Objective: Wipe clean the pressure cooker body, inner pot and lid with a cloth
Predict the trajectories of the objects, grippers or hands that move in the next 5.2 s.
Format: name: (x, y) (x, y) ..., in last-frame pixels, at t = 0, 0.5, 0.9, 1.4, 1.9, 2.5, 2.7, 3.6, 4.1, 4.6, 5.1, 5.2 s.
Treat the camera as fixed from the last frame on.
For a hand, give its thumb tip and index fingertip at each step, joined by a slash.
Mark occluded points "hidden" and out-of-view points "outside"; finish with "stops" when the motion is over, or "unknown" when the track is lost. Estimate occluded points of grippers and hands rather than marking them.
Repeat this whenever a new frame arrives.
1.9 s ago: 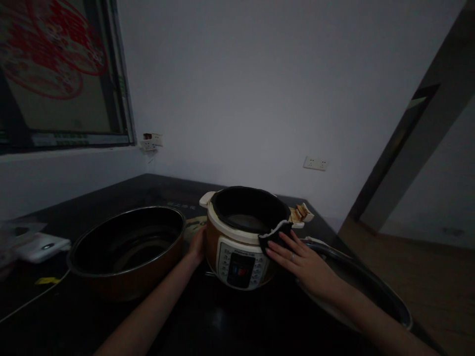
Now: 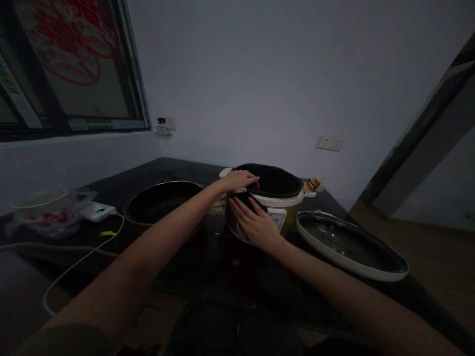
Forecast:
black and white cloth: (246, 203) (244, 203) (244, 238) (262, 240) (236, 212) (267, 202) (259, 199) (277, 242) (280, 217) (269, 243) (234, 229) (229, 218)
right hand: (243, 224)/(230, 209) (238, 224)/(229, 207) (246, 259)/(236, 249) (275, 256)/(256, 252) (241, 231)/(228, 219) (263, 223)/(253, 208) (258, 222)/(245, 207) (271, 235)/(285, 234) (267, 236)/(264, 221) (281, 256)/(263, 253) (239, 248)/(231, 238) (234, 241)/(225, 230)

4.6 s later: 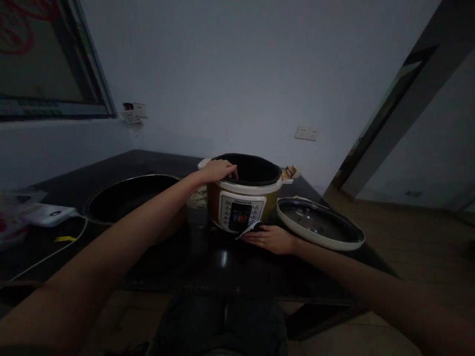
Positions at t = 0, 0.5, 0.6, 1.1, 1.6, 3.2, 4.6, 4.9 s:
black and white cloth: (251, 230) (217, 220) (211, 210) (249, 200) (251, 227) (213, 183) (206, 198) (216, 200)
left hand: (236, 167)/(235, 179) (236, 168)/(234, 179) (235, 168)/(234, 179) (236, 168)/(234, 179) (236, 167)/(235, 179) (209, 188)/(209, 177) (209, 199)/(206, 189) (223, 200)/(208, 187)
right hand: (262, 242)/(245, 241) (221, 238)/(213, 230) (216, 232)/(207, 222) (259, 216)/(237, 216) (263, 240)/(248, 243) (213, 215)/(207, 206) (229, 178)/(236, 186) (236, 181)/(242, 188)

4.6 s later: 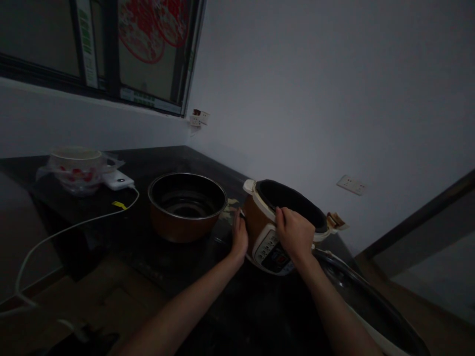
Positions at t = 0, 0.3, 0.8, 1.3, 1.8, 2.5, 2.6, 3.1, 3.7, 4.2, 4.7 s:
black and white cloth: (242, 217) (255, 224) (245, 226) (245, 223) (245, 221) (252, 232) (253, 232) (254, 234) (235, 216) (254, 218) (244, 206)
left hand: (245, 219)/(244, 207) (263, 228)/(250, 209) (250, 238)/(244, 211) unknown
right hand: (277, 210)/(280, 219) (283, 216)/(284, 223) (284, 216)/(284, 222) (285, 216)/(284, 222) (285, 220)/(281, 213) (254, 239)/(259, 227) (256, 239)/(262, 228) (261, 238)/(254, 232) (283, 221)/(273, 215) (273, 208)/(279, 219) (274, 207)/(279, 218)

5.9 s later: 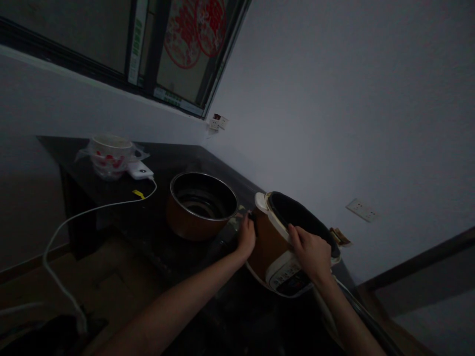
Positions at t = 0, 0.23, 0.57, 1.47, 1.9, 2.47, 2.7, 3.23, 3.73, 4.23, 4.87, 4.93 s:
pressure cooker body: (291, 244) (290, 246) (289, 248) (287, 250) stops
black and white cloth: (251, 218) (267, 236) (265, 243) (254, 224) (246, 261) (240, 232) (249, 249) (261, 211) (257, 203) (257, 254) hidden hidden
left hand: (250, 220)/(253, 211) (263, 230)/(258, 212) (260, 232)/(257, 212) (255, 221)/(256, 207) (240, 253)/(237, 238) (241, 226)/(248, 220) (247, 245)/(244, 227) (260, 212)/(265, 196) (255, 202)/(265, 192) (252, 249)/(249, 226) unknown
right hand: (289, 227)/(293, 242) (295, 237)/(301, 254) (305, 252)/(315, 270) (310, 254)/(318, 272) (308, 252)/(316, 270) (295, 246)/(294, 239) (282, 237)/(288, 240) (305, 256)/(301, 256) (309, 259)/(304, 262) stops

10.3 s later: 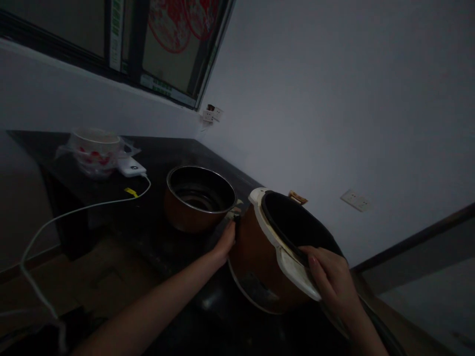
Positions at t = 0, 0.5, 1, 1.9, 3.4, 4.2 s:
pressure cooker body: (286, 251) (286, 250) (288, 251) (290, 251) (290, 247) (281, 241)
black and white cloth: hidden (254, 218) (234, 248) (239, 253) (319, 299) (330, 317)
right hand: (309, 256)/(296, 252) (310, 256)/(296, 253) (310, 255)/(294, 252) (308, 251)/(292, 250) (307, 296)/(309, 285) (340, 326)/(329, 312)

